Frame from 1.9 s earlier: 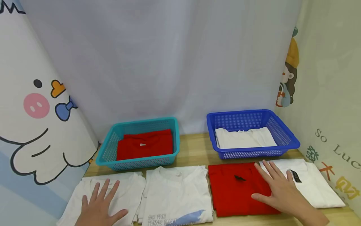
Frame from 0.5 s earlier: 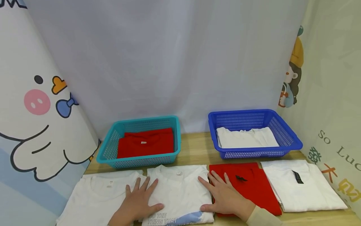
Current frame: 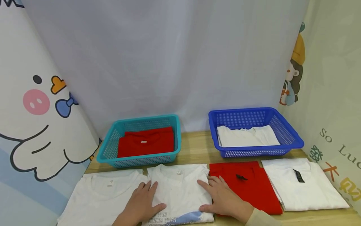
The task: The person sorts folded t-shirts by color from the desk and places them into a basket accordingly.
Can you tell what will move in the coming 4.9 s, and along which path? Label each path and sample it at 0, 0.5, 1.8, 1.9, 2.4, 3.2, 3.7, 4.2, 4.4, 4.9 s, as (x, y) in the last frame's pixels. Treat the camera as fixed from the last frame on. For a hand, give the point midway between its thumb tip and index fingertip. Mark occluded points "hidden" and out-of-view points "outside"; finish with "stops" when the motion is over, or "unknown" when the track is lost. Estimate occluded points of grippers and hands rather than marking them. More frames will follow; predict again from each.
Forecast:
white t-shirt with blue print and lettering: (179, 194) (180, 194) (186, 189) (189, 187) (206, 168) (246, 130) (251, 127) (250, 127) stops
left hand: (161, 190) (162, 189) (161, 177) (163, 174) (178, 157) (217, 123) (222, 121) (224, 120) (224, 122) (223, 124)
right hand: (195, 190) (193, 185) (202, 175) (205, 172) (223, 154) (255, 119) (260, 117) (259, 117) (258, 118) (256, 120)

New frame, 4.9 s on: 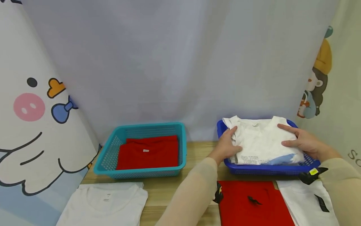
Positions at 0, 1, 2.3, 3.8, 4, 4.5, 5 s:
red t-shirt with black tag: (255, 207) (255, 207) (255, 207) (240, 208) (230, 209) (207, 208) (206, 209)
left hand: (234, 135) (237, 137) (213, 185) (221, 209) (211, 209) (191, 209) (190, 209)
right hand: (271, 133) (269, 136) (277, 166) (240, 207) (230, 207) (208, 205) (207, 205)

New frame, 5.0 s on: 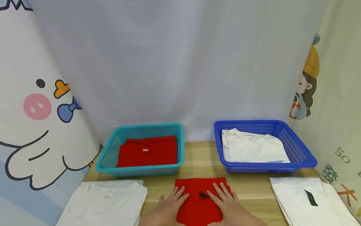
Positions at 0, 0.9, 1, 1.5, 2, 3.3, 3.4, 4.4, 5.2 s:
red t-shirt with black tag: (202, 204) (203, 204) (203, 204) (205, 207) (204, 207) (165, 162) (161, 156) (147, 146) (146, 148)
left hand: (188, 205) (182, 199) (183, 200) (186, 200) (187, 198) (147, 151) (143, 146) (134, 135) (134, 140)
right hand: (203, 200) (218, 198) (216, 198) (212, 200) (214, 199) (180, 152) (175, 146) (161, 137) (157, 140)

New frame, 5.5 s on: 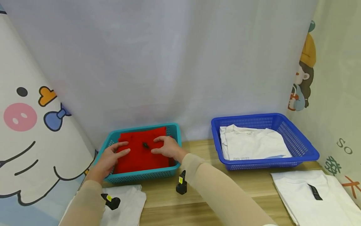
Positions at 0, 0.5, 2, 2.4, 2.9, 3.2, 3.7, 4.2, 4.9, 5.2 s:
plain white t-shirt with white tag: (110, 212) (110, 212) (110, 212) (110, 212) (110, 212) (116, 212) (122, 212) (145, 211) (168, 211) (178, 212)
left hand: (130, 144) (130, 145) (119, 190) (103, 201) unknown
right hand: (152, 144) (152, 146) (181, 185) (170, 204) (159, 206) (154, 207) (149, 206) (163, 205) (187, 207) (196, 207)

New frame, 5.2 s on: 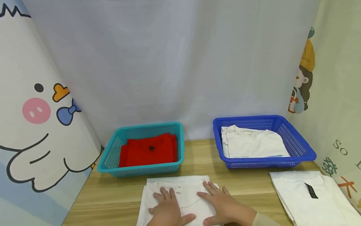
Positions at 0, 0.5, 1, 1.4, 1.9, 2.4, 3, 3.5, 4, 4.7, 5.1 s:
plain white t-shirt with white tag: (179, 205) (189, 206) (189, 206) (189, 206) (190, 206) (192, 207) (194, 208) (204, 203) (222, 177) (246, 142) (253, 137)
left hand: (180, 197) (189, 198) (183, 199) (164, 201) (166, 205) (167, 202) (168, 199) (173, 194) (187, 168) (212, 135) (220, 131)
right hand: (196, 202) (206, 202) (208, 199) (212, 195) (210, 203) (208, 194) (211, 196) (223, 190) (239, 160) (258, 130) (265, 126)

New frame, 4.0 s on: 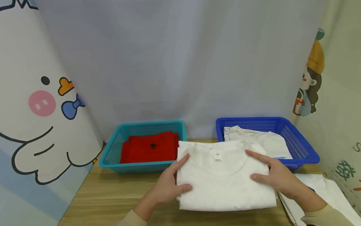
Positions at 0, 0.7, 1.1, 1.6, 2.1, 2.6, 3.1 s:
plain white t-shirt with white tag: (224, 176) (249, 142) (257, 138) (261, 136) (260, 140) (259, 141) (259, 145)
left hand: (189, 166) (215, 134) (223, 131) (228, 129) (232, 133) (233, 134) (234, 136)
right hand: (241, 160) (262, 131) (268, 128) (272, 126) (270, 129) (269, 131) (267, 131)

